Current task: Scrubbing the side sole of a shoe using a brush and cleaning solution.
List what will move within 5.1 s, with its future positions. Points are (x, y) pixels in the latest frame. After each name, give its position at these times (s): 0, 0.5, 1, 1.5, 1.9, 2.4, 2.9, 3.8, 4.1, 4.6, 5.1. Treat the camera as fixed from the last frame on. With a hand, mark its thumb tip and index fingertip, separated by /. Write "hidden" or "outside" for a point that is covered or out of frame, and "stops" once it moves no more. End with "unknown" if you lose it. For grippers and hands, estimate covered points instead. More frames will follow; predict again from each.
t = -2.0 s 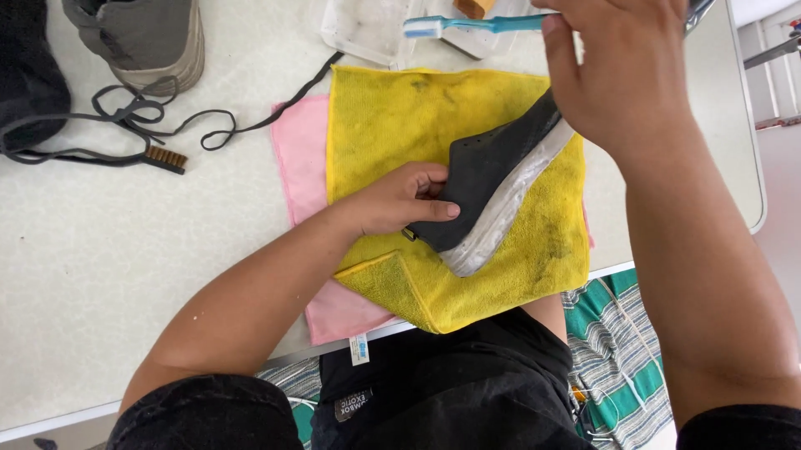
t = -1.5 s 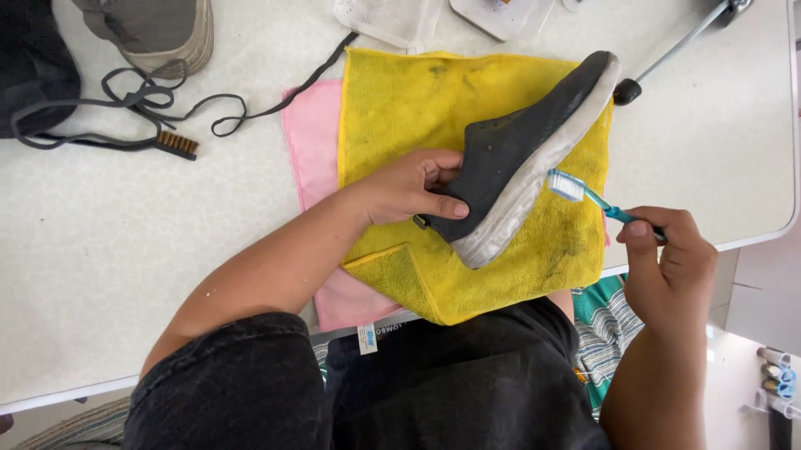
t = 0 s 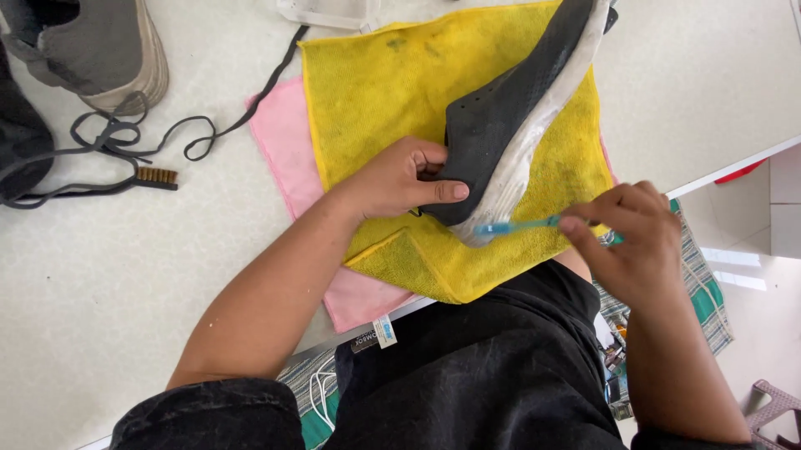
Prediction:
teal toothbrush: (541, 224) (557, 226) (552, 223) (557, 207) (588, 201) (573, 215) (555, 230) (560, 155) (547, 171) (542, 196) (548, 181)
left hand: (468, 192)/(434, 189) (468, 193)/(424, 185) (467, 203)/(456, 198) (469, 199)/(450, 195) (467, 201)/(452, 197) (468, 202)/(448, 198) (468, 202)/(444, 196) (467, 161)/(473, 163) (464, 163)/(473, 162) (465, 163)/(470, 172) (466, 162)/(466, 178)
right hand: (567, 212)/(570, 207) (583, 219)/(595, 212) (569, 217)/(587, 202) (574, 209)/(595, 191) (602, 196)/(628, 180) (583, 208)/(616, 182) (566, 224)/(594, 203) (583, 149)/(586, 146) (571, 162)/(570, 161) (567, 185)/(565, 183) (575, 172)/(577, 172)

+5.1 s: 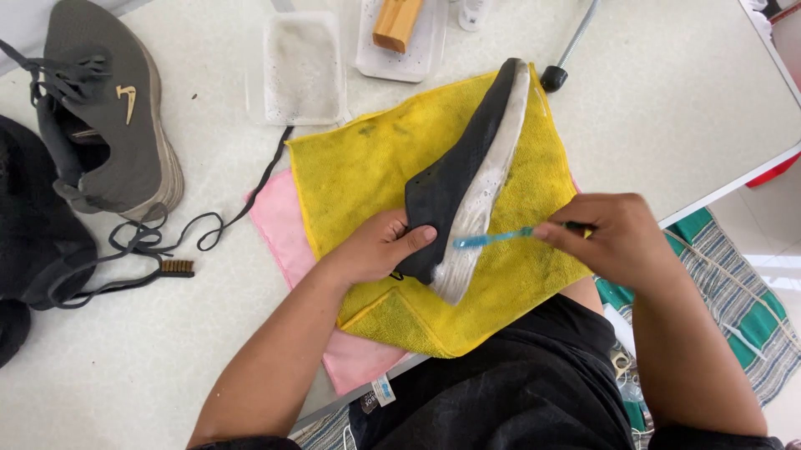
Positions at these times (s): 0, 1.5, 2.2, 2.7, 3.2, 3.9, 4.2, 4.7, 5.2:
dark grey unlaced sneaker with white sole: (466, 181) (466, 190) (465, 189) (469, 186) (467, 186) (467, 185) (457, 181) (453, 175) (448, 179)
teal toothbrush: (521, 233) (572, 107) (587, 96) (527, 209) (544, 204) (551, 201) (552, 206) (514, 201) (501, 201)
left hand: (434, 228)/(442, 238) (436, 230)/(419, 246) (437, 230)/(427, 248) (439, 231)/(436, 246) (436, 230)/(438, 244) (437, 228)/(436, 243) (423, 202)/(416, 226) (406, 195)/(427, 202) (407, 186)/(427, 198)
right hand: (544, 223)/(548, 221) (597, 96)/(610, 126) (599, 111)/(613, 130) (553, 201)/(566, 217) (565, 208)/(587, 228) (565, 211)/(586, 225) (570, 208)/(570, 222) (533, 194)/(545, 221) (518, 188)/(528, 202)

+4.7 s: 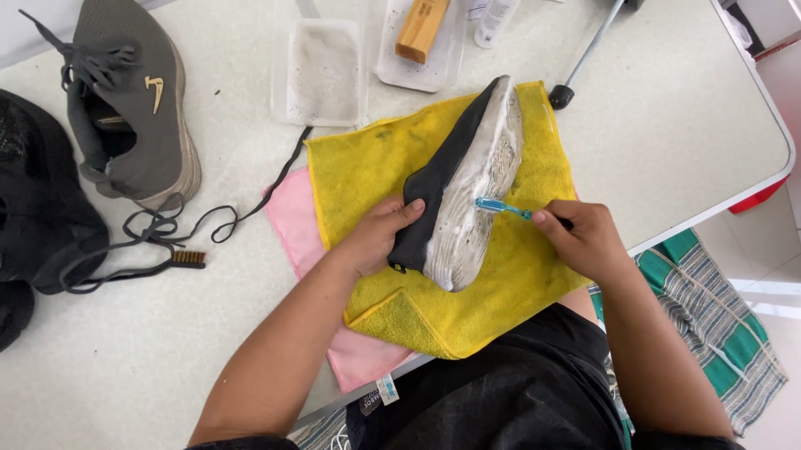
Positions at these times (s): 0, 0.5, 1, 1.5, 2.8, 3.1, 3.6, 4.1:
dark grey unlaced sneaker with white sole: (463, 185) (460, 188) (460, 188) (458, 186) (470, 196) stops
teal toothbrush: (519, 212) (508, 212) (517, 173) (535, 146) (558, 167) (567, 175) (617, 78) (557, 157)
left hand: (418, 202)/(437, 210) (421, 192)/(438, 205) (421, 193)/(440, 205) (421, 196)/(440, 206) (440, 224)/(452, 230) (447, 232)/(444, 244) (447, 237)/(453, 245) (449, 237)/(455, 243)
right hand: (538, 207)/(548, 233) (525, 200)/(532, 214) (530, 168)/(537, 184) (546, 148)/(554, 176) (577, 165)/(598, 185) (591, 160)/(616, 179) (635, 74)/(662, 106) (575, 143)/(622, 151)

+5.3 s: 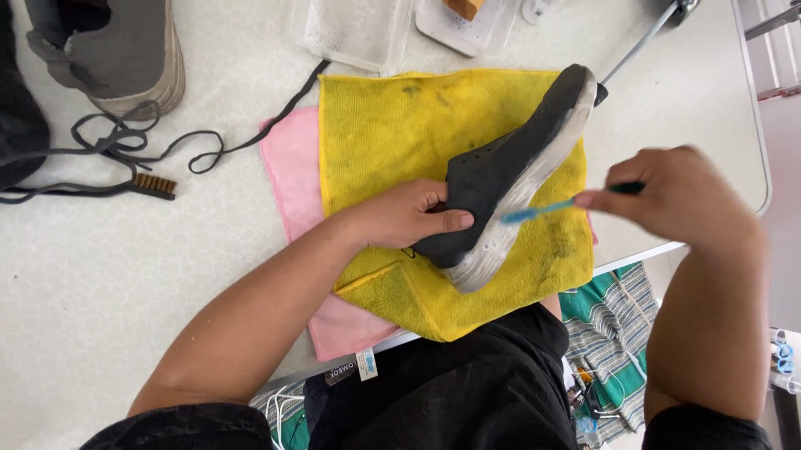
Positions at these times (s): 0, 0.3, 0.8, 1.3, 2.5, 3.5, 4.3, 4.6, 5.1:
teal toothbrush: (569, 204) (574, 200) (554, 237) (533, 234) (562, 245) (548, 256) (551, 250) (544, 255) (555, 253)
left hand: (471, 220)/(474, 225) (473, 220)/(473, 226) (468, 233)/(433, 228) (469, 235)/(432, 228) (470, 231)/(439, 230) (473, 233)/(443, 232) (471, 232)/(441, 229) (471, 232)/(435, 223) (473, 231)/(446, 230)
right hand: (577, 201)/(616, 213) (581, 203)/(626, 214) (576, 232)/(625, 226) (534, 225)/(599, 211) (566, 243)/(639, 236) (560, 254)/(626, 229) (558, 246)/(624, 237) (556, 251)/(619, 241) (560, 255)/(621, 242)

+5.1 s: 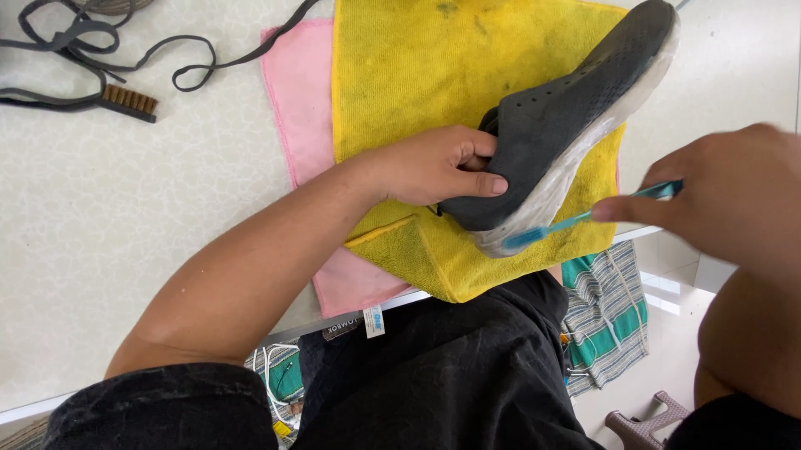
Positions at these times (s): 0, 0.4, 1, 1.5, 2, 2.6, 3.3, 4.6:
dark grey unlaced sneaker with white sole: (566, 127) (568, 126) (569, 124) (567, 128) (566, 133) (566, 122) (567, 121) (644, 153)
teal toothbrush: (586, 216) (576, 216) (573, 221) (567, 224) (622, 167) (647, 145) (598, 172) (629, 272)
left hand: (508, 186)/(476, 182) (509, 185)/(478, 182) (509, 185)/(497, 187) (512, 184)/(482, 179) (511, 182)/(470, 171) (507, 183)/(500, 186) (505, 180)/(514, 178) (623, 250)/(604, 241)
right hand: (594, 219)/(658, 209) (594, 216)/(674, 212) (585, 221)/(677, 218) (579, 231)/(666, 221) (624, 170)/(706, 194) (646, 142)/(700, 156) (623, 159)/(640, 175) (639, 276)/(680, 275)

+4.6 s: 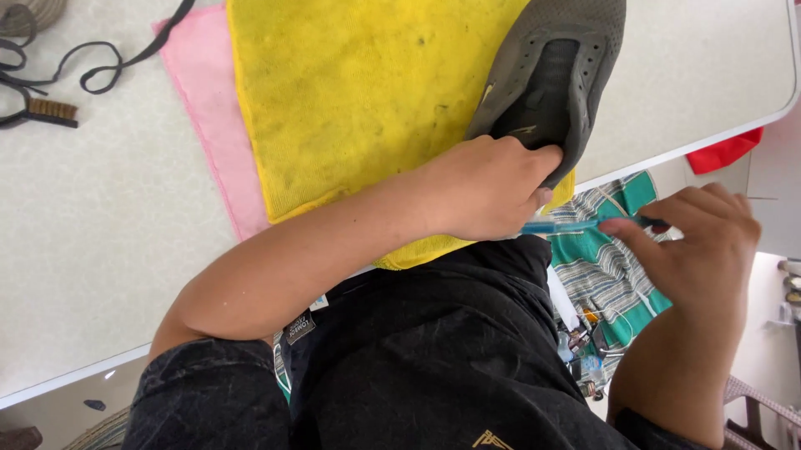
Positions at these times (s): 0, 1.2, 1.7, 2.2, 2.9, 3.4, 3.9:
dark grey unlaced sneaker with white sole: (551, 87) (536, 129) (494, 120) (478, 108) (477, 96) (486, 87) (422, 99)
teal toothbrush: (588, 225) (573, 229) (570, 169) (544, 149) (530, 174) (573, 114) (610, 107)
left hand: (548, 196)/(532, 190) (488, 199)/(535, 183) (480, 198)/(446, 176) (450, 191)/(397, 187) (445, 189)/(403, 188) (458, 172)/(435, 174) (461, 173)/(438, 134)
right hand: (597, 227)/(644, 221) (570, 233)/(608, 229) (569, 173)/(603, 163) (552, 149)/(581, 127) (550, 163)/(610, 140) (598, 102)/(614, 115) (593, 127)/(588, 138)

